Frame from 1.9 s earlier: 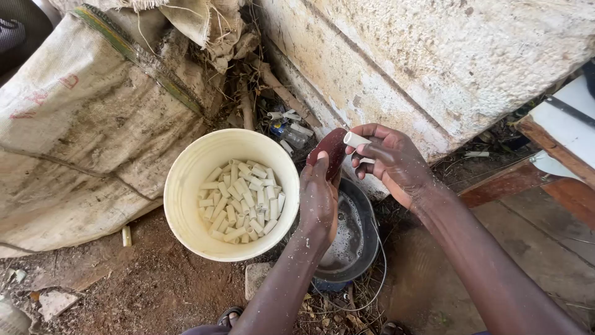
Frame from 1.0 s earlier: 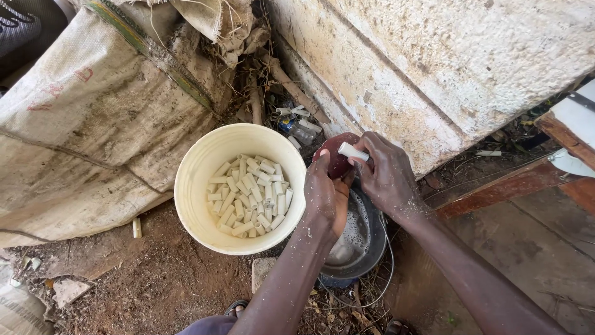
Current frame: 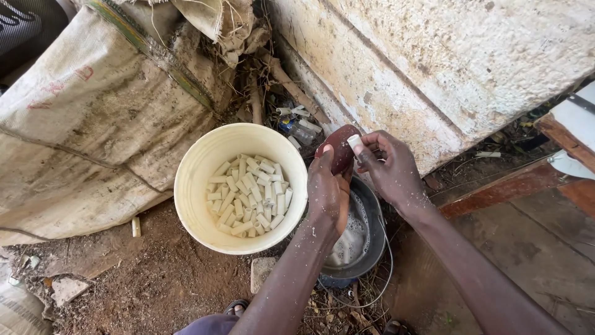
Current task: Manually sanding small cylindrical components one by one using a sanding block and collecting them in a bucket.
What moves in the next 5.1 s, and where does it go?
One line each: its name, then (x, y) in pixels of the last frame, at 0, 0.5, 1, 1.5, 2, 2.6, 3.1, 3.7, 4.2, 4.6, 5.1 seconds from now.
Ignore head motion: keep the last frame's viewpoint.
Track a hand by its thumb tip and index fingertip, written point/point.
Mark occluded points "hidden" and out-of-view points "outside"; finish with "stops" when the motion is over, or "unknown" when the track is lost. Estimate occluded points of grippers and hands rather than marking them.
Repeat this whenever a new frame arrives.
short white plastic tube: (356, 144) (358, 153) (384, 136) (374, 136) (383, 125) (362, 141) (358, 154) (360, 150) (378, 135) (372, 140) (366, 147)
left hand: (330, 147)/(336, 148) (327, 143)/(333, 144) (331, 148)/(340, 147) (331, 146)/(336, 142) (331, 147)/(325, 148) (338, 138)/(343, 136) (328, 158)/(330, 162) (335, 158)/(343, 166) (334, 147)/(344, 147) (346, 135)/(351, 121) (347, 144)/(350, 145)
right hand: (357, 148)/(358, 147) (346, 162)/(353, 153) (375, 140)/(380, 135) (366, 140)/(369, 131) (376, 136)/(380, 122) (355, 148)/(354, 137) (350, 158)/(354, 154) (356, 151)/(357, 152) (381, 126)/(377, 130) (371, 138)/(367, 133) (360, 148)/(358, 149)

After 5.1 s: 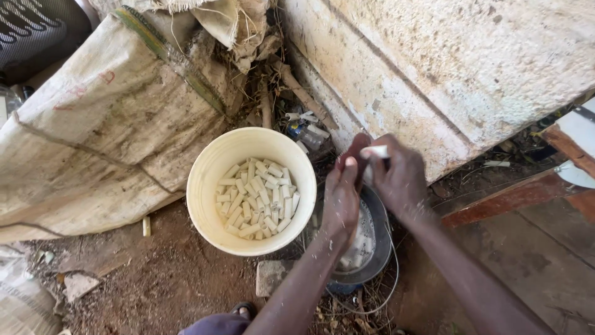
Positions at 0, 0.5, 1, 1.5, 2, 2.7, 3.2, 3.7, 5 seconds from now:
dark red sanding block: (354, 154) (354, 158) (344, 151) (341, 159) (341, 164) (339, 155) (338, 155) (339, 148) (337, 148)
short white plastic tube: (374, 153) (377, 149) (362, 152) (365, 157) (358, 156) (362, 154) (360, 164) (361, 154) (357, 160)
left hand: (355, 149)/(358, 150) (345, 168)/(352, 171) (332, 153)/(341, 154) (335, 157)/(342, 157) (335, 155)/(341, 154) (332, 148)/(339, 150) (330, 153)/(339, 148) (330, 149)/(334, 147) (330, 146)/(333, 143)
right hand: (368, 154)/(366, 155) (372, 148)/(374, 152) (368, 154)/(369, 154) (359, 161)/(367, 160) (357, 158)/(360, 153) (362, 157)/(365, 147) (351, 172)/(354, 168) (361, 153)/(365, 149) (364, 157)/(358, 152)

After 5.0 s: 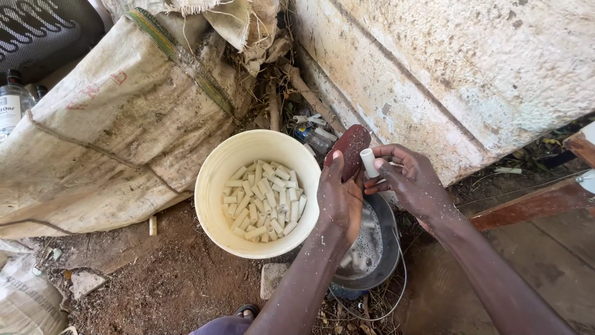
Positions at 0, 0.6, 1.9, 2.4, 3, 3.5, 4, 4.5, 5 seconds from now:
dark red sanding block: (349, 150) (353, 153) (351, 149) (363, 154) (363, 154) (361, 154) (363, 156) (361, 162) (347, 154)
short white plastic tube: (369, 163) (376, 155) (371, 161) (400, 146) (390, 154) (377, 168) (386, 150) (388, 152) (370, 160)
left hand: (342, 148)/(345, 145) (343, 159)/(346, 159) (343, 150)/(354, 143) (355, 151)/(354, 154) (362, 166)/(364, 173) (362, 158)/(366, 159) (364, 149)/(371, 159) (355, 154)/(347, 159) (342, 144)/(348, 154)
right hand: (376, 160)/(370, 154) (376, 160)/(376, 159) (370, 168)/(371, 160) (399, 149)/(404, 144) (384, 157)/(383, 152) (366, 170)/(364, 162) (392, 150)/(386, 143) (387, 157)/(391, 154) (375, 159)/(378, 154)

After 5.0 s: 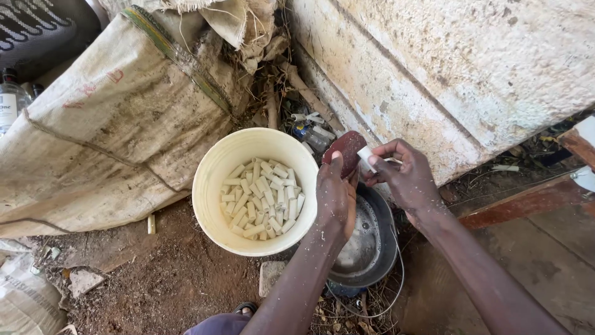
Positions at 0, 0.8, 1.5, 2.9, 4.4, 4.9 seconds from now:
dark red sanding block: (345, 153) (344, 147) (346, 174) (349, 201) hidden (357, 187)
short white plastic tube: (368, 158) (379, 151) hidden hidden hidden hidden
short white plastic tube: hidden hidden hidden (380, 195) (358, 211) (382, 180)
left hand: (340, 142)/(346, 153) (337, 142)/(330, 146) (347, 169)/(330, 176) (367, 212)/(366, 208) (370, 212)/(379, 218) (359, 189)/(371, 187)
right hand: (373, 158)/(376, 152) (380, 153)/(380, 151) (370, 217)/(357, 217) (367, 193)/(368, 194) (350, 223)/(346, 212) (384, 184)/(376, 178)

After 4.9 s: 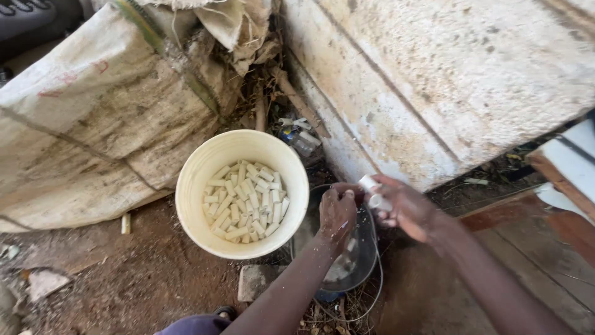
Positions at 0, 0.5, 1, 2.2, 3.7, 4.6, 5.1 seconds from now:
dark red sanding block: (346, 190) (347, 158) (362, 154) (349, 163) (363, 154) (353, 157) (360, 151)
short white plastic tube: (370, 184) (380, 160) (367, 163) (367, 167) (391, 157) (394, 161) (391, 154)
short white plastic tube: (379, 202) (392, 180) (389, 187) (398, 179) hidden hidden (414, 177)
left hand: (348, 193)/(360, 190) (353, 152)/(358, 148) (371, 152)/(374, 153) (361, 151)/(360, 154) (358, 155)/(364, 163) (347, 156)/(344, 165) (358, 143)/(360, 148)
right hand: (373, 188)/(365, 183) (391, 148)/(371, 163) (382, 159)/(366, 171) (380, 167)/(381, 170) (390, 157)/(388, 149) (391, 161)/(389, 158) (395, 153)/(390, 145)

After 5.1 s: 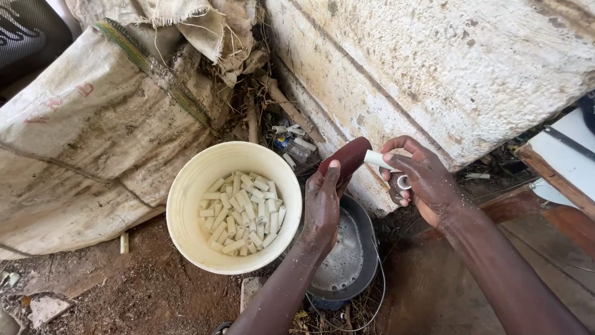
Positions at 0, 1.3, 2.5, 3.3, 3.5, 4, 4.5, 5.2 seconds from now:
dark red sanding block: (346, 159) (347, 171) (346, 163) (314, 169) (312, 192) (346, 202) (327, 195) (328, 197)
short white plastic tube: (379, 160) (370, 166) (376, 154) (359, 228) (330, 182) hidden hidden hidden
short white plastic tube: (404, 182) hidden (398, 176) (357, 242) (353, 203) (363, 181) (360, 216) (358, 242)
left hand: (342, 152)/(347, 155) (347, 169)/(358, 172) (358, 167)/(358, 140) (326, 168)/(339, 177) (325, 178)/(335, 187) (334, 197)/(333, 201) (333, 190)/(334, 197) (325, 195)/(328, 195)
right hand: (383, 159)/(378, 150) (372, 166)/(371, 169) (382, 146)/(369, 157) (353, 230)/(348, 223) (327, 186)/(326, 179) (347, 162)/(341, 162) (344, 230)/(340, 228) (361, 232)/(351, 231)

